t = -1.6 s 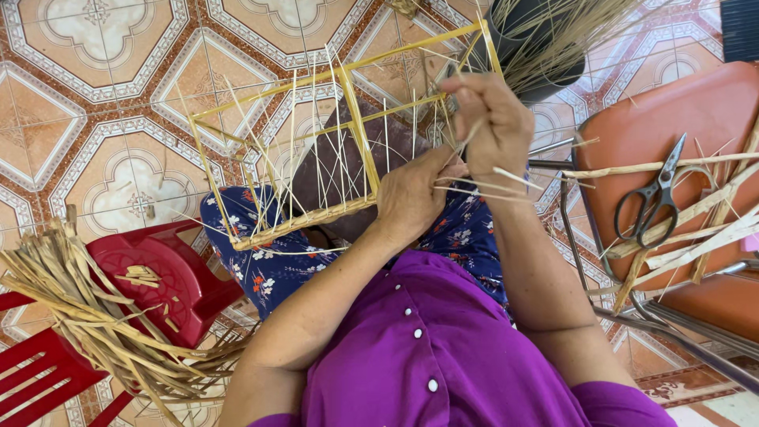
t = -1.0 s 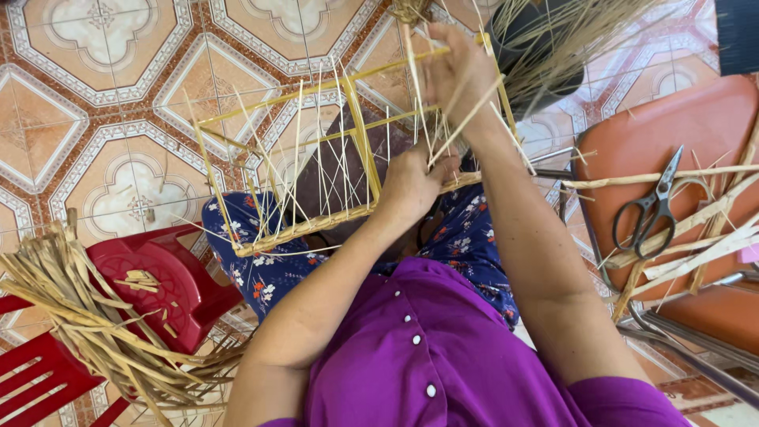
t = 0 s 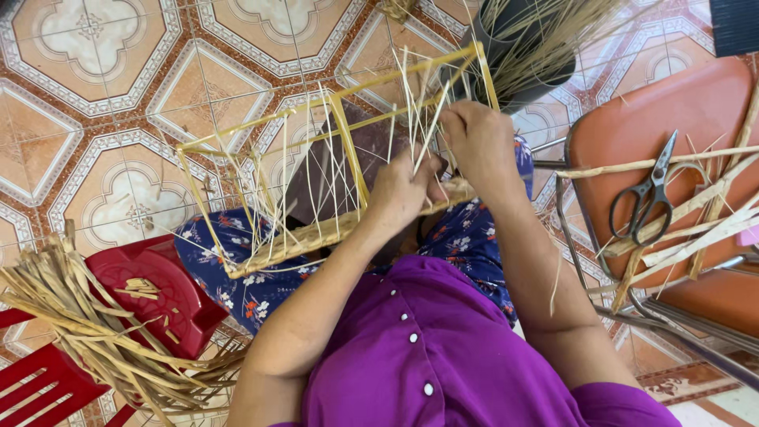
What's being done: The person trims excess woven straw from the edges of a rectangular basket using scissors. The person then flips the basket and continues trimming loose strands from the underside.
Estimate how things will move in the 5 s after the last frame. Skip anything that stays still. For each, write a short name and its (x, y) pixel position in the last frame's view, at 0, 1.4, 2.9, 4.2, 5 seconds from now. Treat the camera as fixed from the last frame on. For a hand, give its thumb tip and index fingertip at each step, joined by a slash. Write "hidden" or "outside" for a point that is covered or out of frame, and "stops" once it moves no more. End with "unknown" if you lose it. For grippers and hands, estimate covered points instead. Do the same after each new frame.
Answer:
rectangular woven straw basket with yellow frame: (344, 164) (336, 163) (338, 163) (329, 161) (323, 161)
left hand: (435, 161)/(433, 162) (442, 155)/(440, 157) (446, 126)/(450, 133) (495, 179)/(486, 168) (454, 221)/(453, 161)
right hand: (448, 116)/(446, 117) (455, 108)/(455, 101) (522, 153)/(514, 145) (492, 118)/(497, 122) (611, 166)/(628, 135)

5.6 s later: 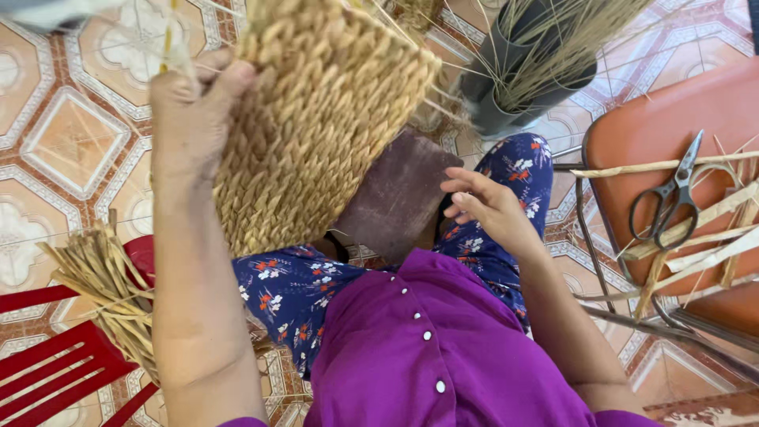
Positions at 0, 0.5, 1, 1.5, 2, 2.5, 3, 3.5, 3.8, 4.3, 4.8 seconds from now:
rectangular woven straw basket with yellow frame: (302, 119) (202, 89) (393, 76) (422, 87) (387, 148) (383, 141) (371, 138) (361, 143) (374, 147) (360, 144) (371, 140)
left hand: (249, 65)/(247, 51) outside (284, 107)/(308, 90) (316, 132)/(320, 125) (376, 278)/(380, 269) (376, 232)/(399, 185) (353, 200)/(358, 156) (264, 244)/(246, 219) (328, 238)/(303, 202) (326, 207)/(334, 195) (347, 217)/(342, 203)
right hand: (457, 197)/(448, 173) (389, 75)/(376, 46) (469, 86)/(472, 73) (445, 124)/(448, 111) (418, 202)/(414, 190) (414, 203)/(411, 190) (435, 162)/(428, 150) (528, 107)/(541, 72) (387, 222)/(380, 173) (266, 198)/(230, 141) (366, 197)/(333, 177)

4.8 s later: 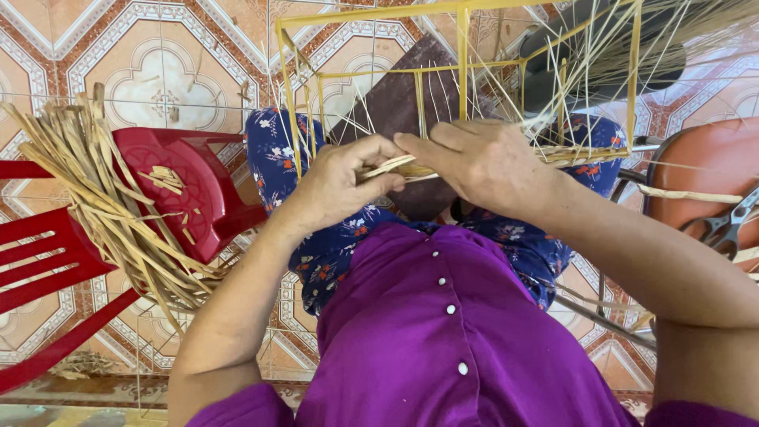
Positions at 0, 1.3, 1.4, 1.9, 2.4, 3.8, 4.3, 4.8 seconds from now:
left hand: (400, 181)/(397, 164) (410, 179)/(409, 161) (412, 178)/(410, 164) (414, 177)/(410, 163) (416, 172)/(406, 161) outside/(330, 14) (335, 176)/(324, 167) (403, 229)/(405, 212)
right hand: (432, 166)/(405, 134) (440, 176)/(450, 164) (450, 174)/(467, 168) (442, 174)/(458, 177) (450, 185)/(468, 193) (457, 186)/(455, 167) (419, 165)/(423, 148) (634, 164)/(622, 161)

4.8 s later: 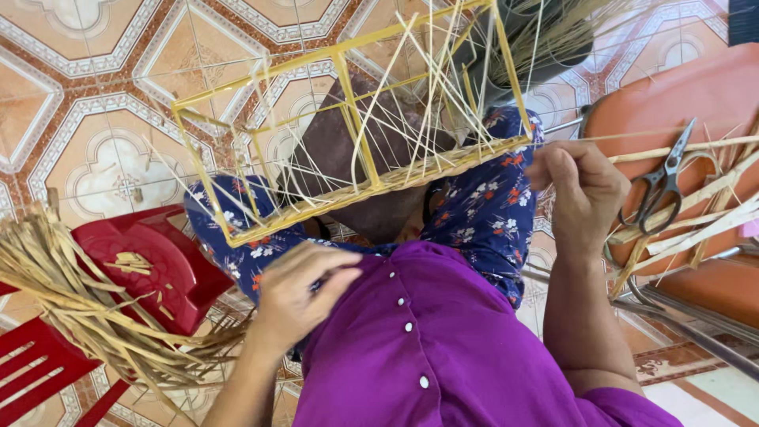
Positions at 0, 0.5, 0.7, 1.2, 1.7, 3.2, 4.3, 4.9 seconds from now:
rectangular woven straw basket with yellow frame: (359, 128) (357, 125) (353, 121) (351, 124) (347, 128) (356, 118) (348, 114) (340, 120)
left hand: (345, 264)/(341, 247) (411, 134)/(400, 134) (399, 108)/(389, 110) (407, 156)/(400, 103) (429, 129)/(431, 137) (468, 158)/(458, 138) (460, 152)/(458, 142) (456, 138)/(442, 146)
right hand: (546, 149)/(535, 148) (448, 164)/(485, 82) (426, 140)/(429, 97) (438, 69)/(423, 73) (424, 75)/(413, 73) (495, 152)/(489, 139) (497, 144)/(515, 140) (499, 152)/(495, 160)

